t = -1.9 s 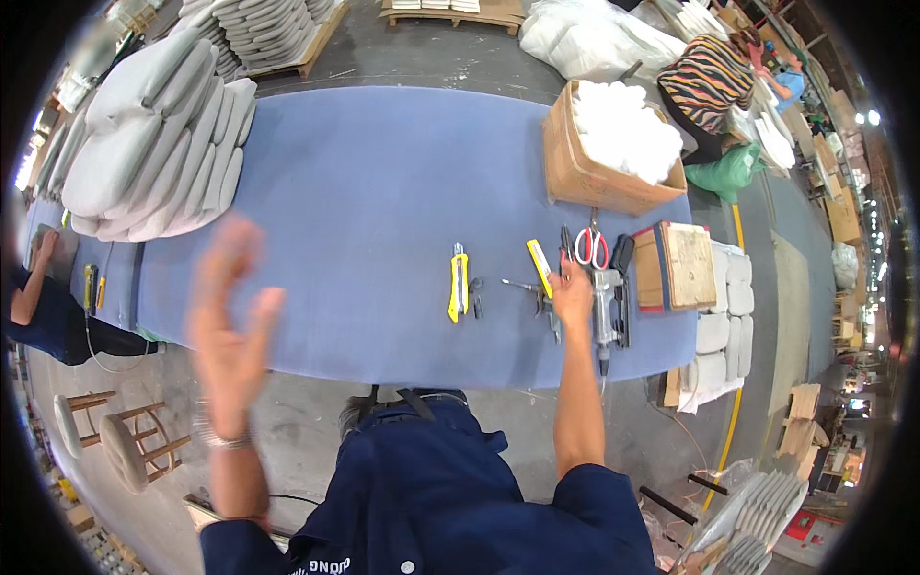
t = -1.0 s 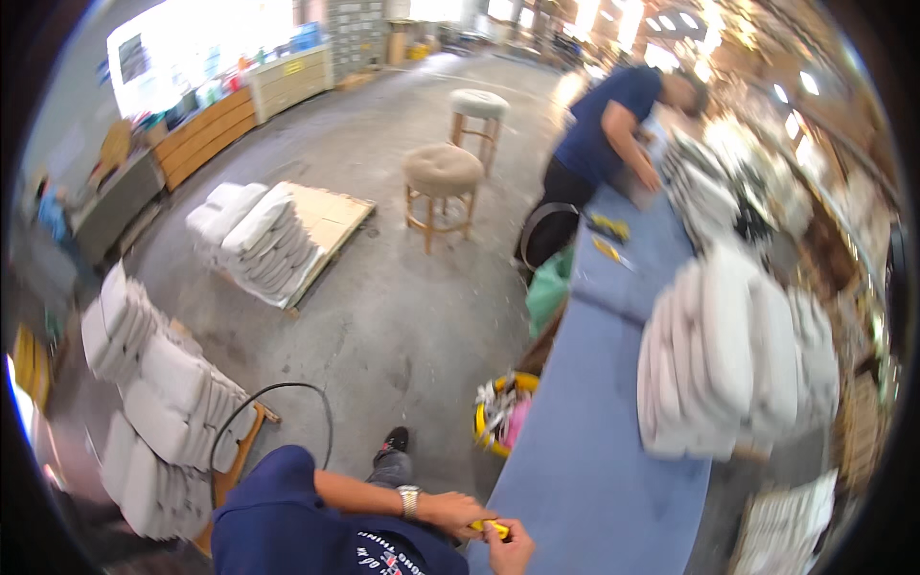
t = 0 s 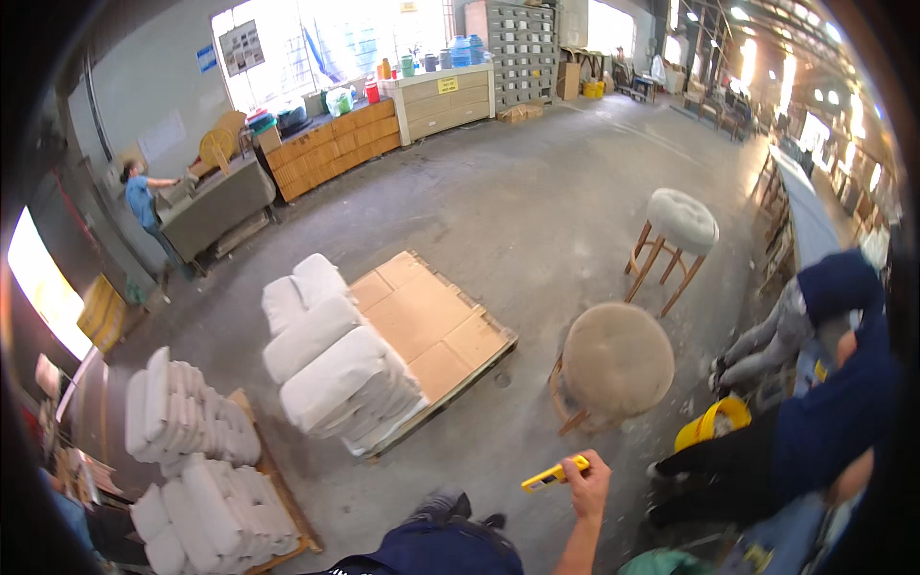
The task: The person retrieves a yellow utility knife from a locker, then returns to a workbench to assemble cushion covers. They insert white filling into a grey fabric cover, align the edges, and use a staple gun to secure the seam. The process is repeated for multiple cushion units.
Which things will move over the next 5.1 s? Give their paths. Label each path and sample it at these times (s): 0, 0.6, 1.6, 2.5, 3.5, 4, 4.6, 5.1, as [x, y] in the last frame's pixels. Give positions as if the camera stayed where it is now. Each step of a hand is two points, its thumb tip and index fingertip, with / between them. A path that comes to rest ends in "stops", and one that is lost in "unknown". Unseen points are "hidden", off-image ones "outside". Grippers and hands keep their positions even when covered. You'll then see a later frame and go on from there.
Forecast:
yellow blade case: [555, 473] [547, 297] [557, 171] [568, 103] [567, 100] [569, 97] [571, 95] [541, 87]
left hand: [313, 528]/[306, 522] [489, 306]/[492, 307] [529, 171]/[527, 174] [547, 112]/[547, 118] [546, 89]/[546, 91] [539, 70]/[538, 71] stops
right hand: [563, 461]/[568, 463] [535, 294]/[537, 300] [554, 170]/[554, 174] [563, 103]/[564, 105] [564, 98]/[566, 101] [569, 110]/[569, 111] [569, 95]/[569, 97] [540, 86]/[539, 86]

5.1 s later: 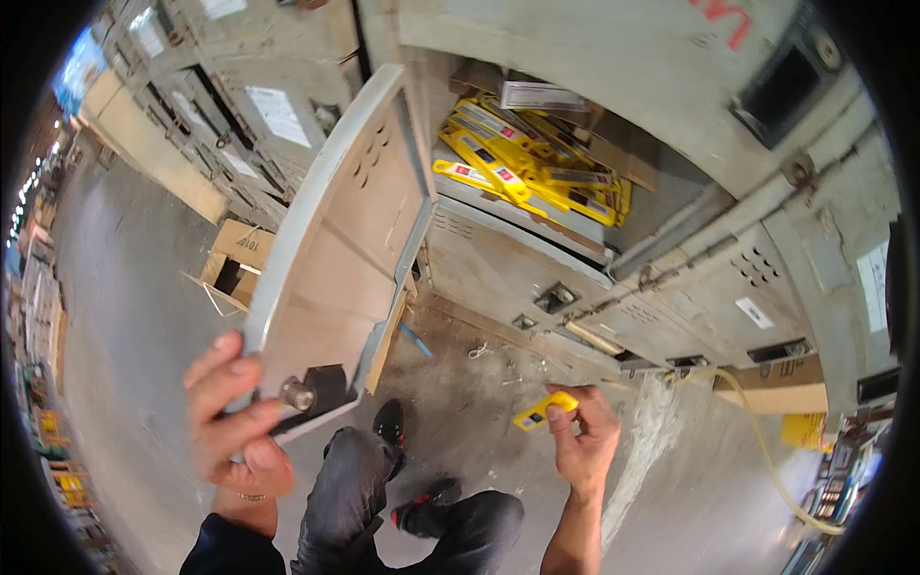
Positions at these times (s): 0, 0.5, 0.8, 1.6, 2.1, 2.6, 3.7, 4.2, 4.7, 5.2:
yellow blade case: [545, 413] [485, 398] [486, 350] [491, 389] [481, 344] hidden hidden hidden hidden hidden
yellow blade case: hidden hidden hidden hidden [604, 221] [547, 419] outside [117, 544] hidden hidden
grey locker door with yellow sticker: [338, 259] [315, 290] [315, 290] [315, 290] [315, 290] [315, 290] [315, 290] hidden hidden hidden
left hand: [264, 454]/[270, 400] [392, 559]/[380, 553] [482, 384]/[471, 328] [462, 402]/[470, 373] [486, 372]/[489, 354] [459, 415]/[468, 411] [429, 563]/[427, 551] unknown
right hand: [547, 407]/[552, 390] [515, 410]/[523, 384] [553, 227]/[528, 211] [558, 34]/[563, 10] [625, 253]/[632, 233] [561, 431]/[557, 419] outside/[417, 572] [134, 552]/[144, 544] unknown

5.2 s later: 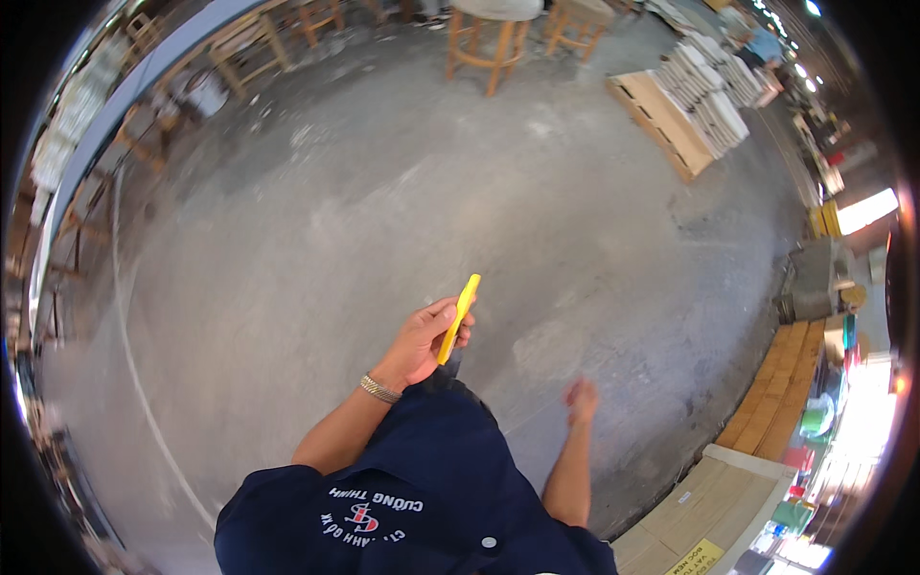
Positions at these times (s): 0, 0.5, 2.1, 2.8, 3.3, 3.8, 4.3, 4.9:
yellow blade case: [459, 319] [590, 125] outside outside outside outside outside outside
left hand: [452, 303]/[473, 302] [586, 111]/[594, 130] outside outside outside outside outside outside
right hand: [583, 377]/[574, 382] [544, 336]/[538, 342] [658, 54]/[656, 56] [669, 35]/[669, 36] [652, 18]/[651, 19] outside outside outside

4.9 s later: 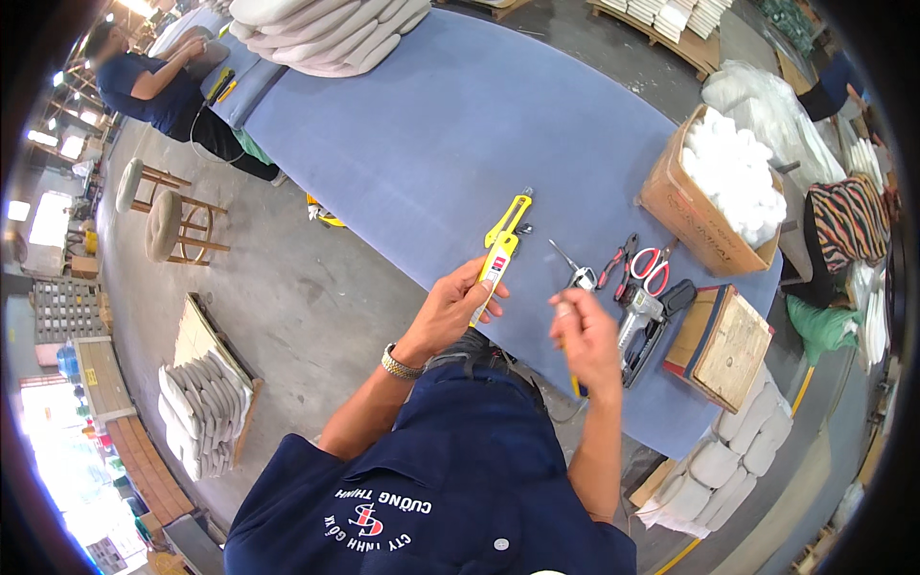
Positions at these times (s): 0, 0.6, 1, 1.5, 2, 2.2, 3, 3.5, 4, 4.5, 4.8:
yellow blade case: [492, 276] [501, 283] [484, 294] [468, 280] [511, 339] [521, 349] [485, 286] [458, 243] [458, 260] [443, 249] [438, 244]
yellow-handled screwdriver: [574, 367] [530, 335] [519, 341] [572, 322] [604, 310] stops
small yellow blade case cap: hidden hidden hidden hidden hidden hidden [496, 275] [525, 267] stops
left hand: [490, 281]/[502, 264] [506, 301]/[504, 302] [492, 311]/[484, 309] [478, 295]/[464, 269] [513, 350]/[517, 323] [526, 357]/[532, 333] [488, 298]/[495, 270] [449, 254]/[470, 234] [447, 263]/[455, 252] [432, 256]/[431, 241] [429, 249]/[440, 237]
right hand: [562, 307]/[554, 305] [522, 335]/[527, 335] [510, 343]/[513, 329] [586, 311]/[588, 313] [549, 316]/[533, 306] [547, 338]/[534, 330] [525, 281]/[519, 276] [537, 273]/[536, 271] [488, 265]/[472, 261] [465, 250]/[448, 252] [470, 252]/[456, 249]

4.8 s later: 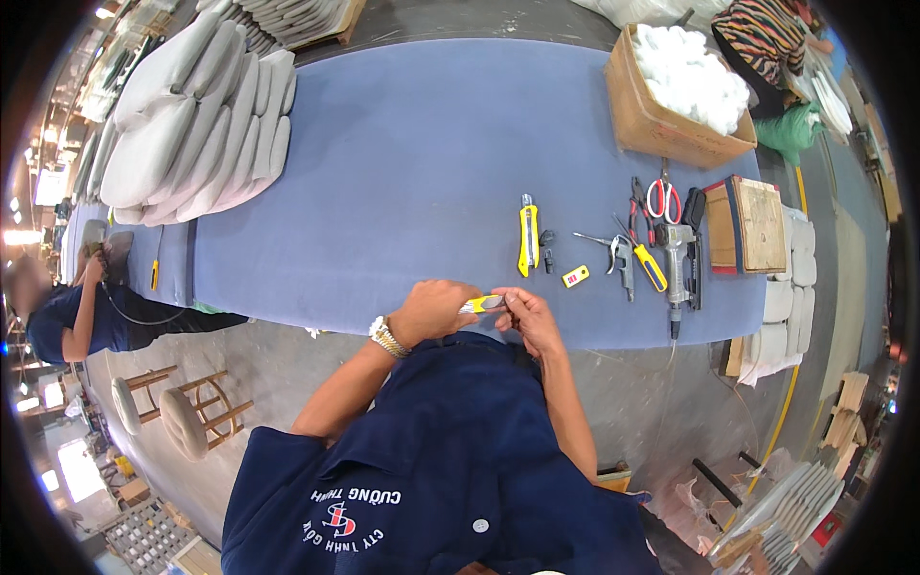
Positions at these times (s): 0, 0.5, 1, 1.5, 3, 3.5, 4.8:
yellow blade case: [477, 305] [474, 303] [488, 310] [503, 318] [509, 322] [508, 322] [474, 297]
steel utility knife blade: hidden hidden hidden [532, 323] [535, 325] [546, 331] [573, 204]
left hand: [477, 317]/[476, 298] [491, 310]/[476, 307] [503, 320]/[494, 310] [518, 329]/[507, 317] [524, 334]/[516, 324] [527, 335]/[523, 322] [493, 304]/[496, 275]
right hand: [509, 291]/[492, 296] [503, 304]/[508, 301] [515, 319]/[521, 315] [541, 321]/[544, 322] [545, 332]/[547, 319] [543, 332]/[550, 323] [583, 263]/[596, 257]

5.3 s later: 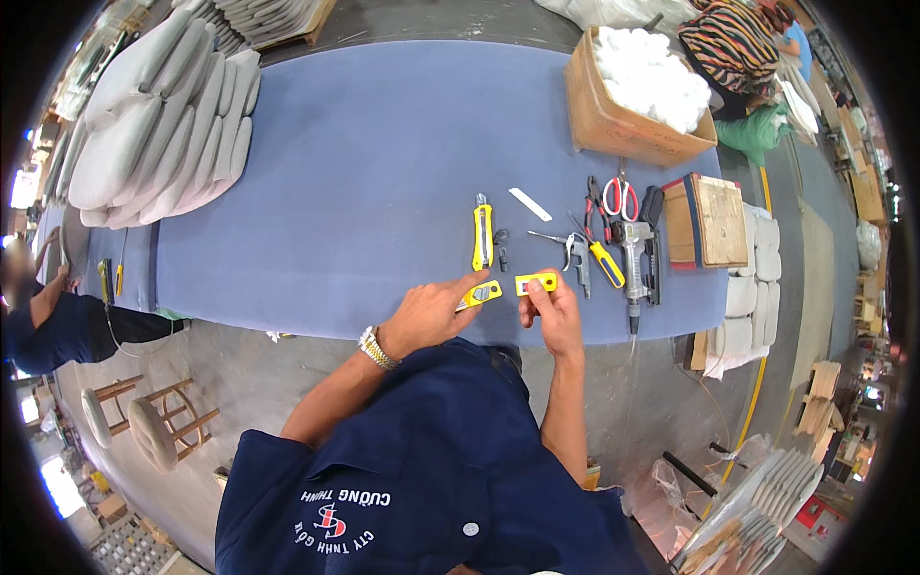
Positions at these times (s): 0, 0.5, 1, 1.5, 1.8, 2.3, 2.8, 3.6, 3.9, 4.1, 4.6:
yellow blade case: [477, 296] [504, 313] [620, 295] [663, 237] stops
small yellow blade case cap: [536, 283] [514, 309] [627, 315] hidden hidden hidden hidden hidden hidden hidden hidden
steel utility knife blade: [529, 204] [529, 204] [529, 204] [529, 204] [529, 204] [524, 208] [602, 218] [588, 216] [587, 214] stops
black utility knife slider: [503, 259] [503, 259] [503, 259] [503, 259] [503, 259] [514, 259] [525, 260] [561, 261] [562, 261] [564, 259] [571, 263]
left hand: [475, 311]/[483, 272] [492, 326]/[496, 269] [590, 309]/[620, 248] [499, 285]/[485, 260] [486, 259]/[479, 253] [510, 276]/[500, 260] [520, 256]/[518, 243] [559, 278]/[543, 230] [561, 279]/[547, 227] [562, 277]/[548, 223] [573, 280]/[558, 227]
right hand: [533, 280]/[527, 289] [505, 305]/[502, 318] [625, 309]/[617, 314] [658, 282]/[655, 281] [563, 220]/[565, 219] [536, 225]/[542, 220] [590, 249]/[590, 239] [572, 241]/[576, 244] [571, 244]/[574, 244] [572, 242]/[574, 243] [577, 234]/[572, 230]

